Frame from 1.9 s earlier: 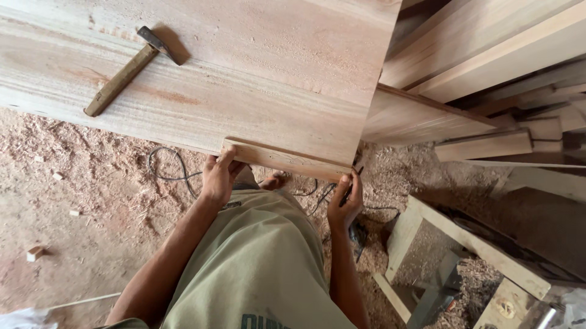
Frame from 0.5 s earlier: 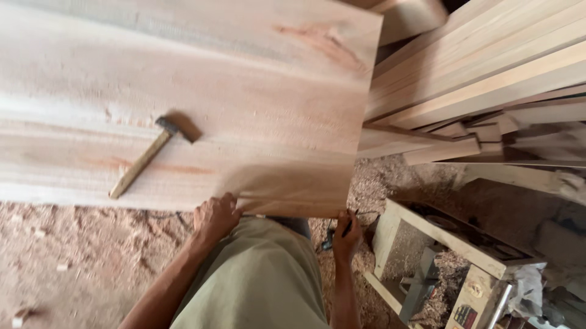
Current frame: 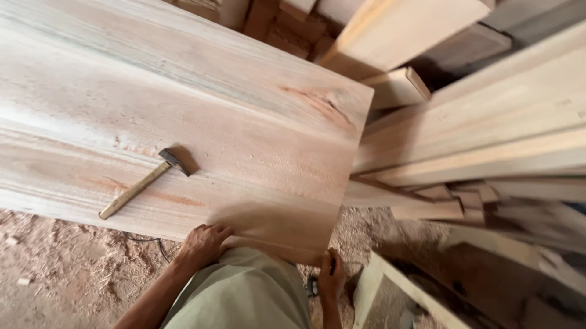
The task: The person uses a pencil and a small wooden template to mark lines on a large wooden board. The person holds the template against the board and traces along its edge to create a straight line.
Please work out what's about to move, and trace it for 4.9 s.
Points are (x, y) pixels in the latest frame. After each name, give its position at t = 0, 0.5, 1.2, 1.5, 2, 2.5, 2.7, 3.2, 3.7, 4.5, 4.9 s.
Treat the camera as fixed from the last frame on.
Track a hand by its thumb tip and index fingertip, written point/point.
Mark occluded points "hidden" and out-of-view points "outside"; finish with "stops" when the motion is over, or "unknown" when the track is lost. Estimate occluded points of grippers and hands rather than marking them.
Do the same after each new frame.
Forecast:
small wooden template strip: (273, 249) (279, 211) (277, 223) (285, 223) (324, 123) (321, 114) (326, 114) stops
black pencil: (332, 265) (339, 225) (331, 248) (336, 258) (373, 161) (377, 153) (385, 146) (386, 150) stops
left hand: (230, 244)/(231, 232) (237, 212)/(237, 199) (240, 216)/(239, 195) (240, 215)/(243, 196) (280, 107)/(276, 92) (282, 105)/(271, 89) (284, 107)/(273, 91) (286, 104)/(276, 90) (277, 107)/(270, 96) (287, 101)/(277, 92) (287, 100)/(277, 90)
right hand: (327, 251)/(330, 247) (333, 221)/(327, 230) (328, 233)/(324, 230) (336, 243)/(328, 242) (371, 149)/(366, 150) (373, 140)/(373, 142) (378, 135)/(380, 136) (378, 138)/(379, 140) stops

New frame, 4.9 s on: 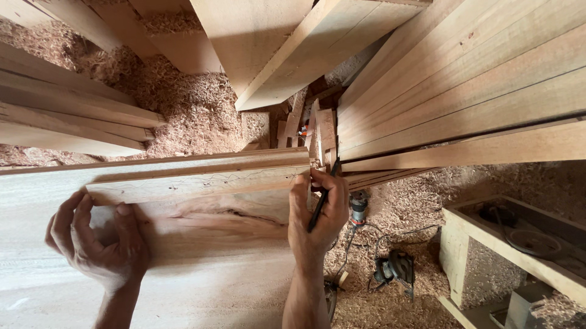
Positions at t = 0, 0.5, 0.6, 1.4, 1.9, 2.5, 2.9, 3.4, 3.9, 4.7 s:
left hand: (117, 202)/(92, 196) (118, 204)/(93, 200) (117, 205)/(93, 200) (118, 204)/(93, 198) (116, 207)/(92, 200) (117, 207)/(93, 201) (120, 209)/(95, 201) (119, 207)/(93, 200) (120, 209)/(93, 200) (123, 214)/(93, 202)

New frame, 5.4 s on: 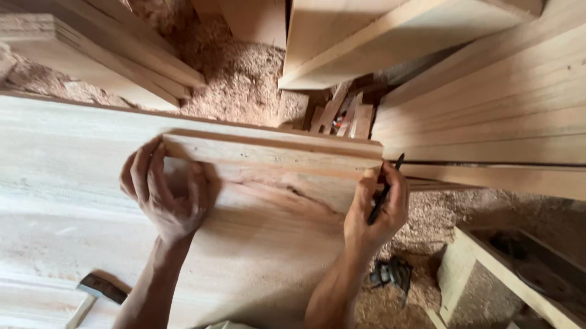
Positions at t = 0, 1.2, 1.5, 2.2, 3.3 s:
black pencil: (385, 189) (391, 199) (380, 200) (393, 196) (270, 157)
left hand: (191, 168)/(164, 151) (185, 164)/(178, 158) (184, 153)/(179, 150) (191, 155)/(171, 141) (206, 163)/(164, 143)
right hand: (369, 176)/(378, 170) (376, 181)/(390, 169) (370, 177)/(379, 169) (383, 178)/(387, 177) (247, 141)/(252, 129)

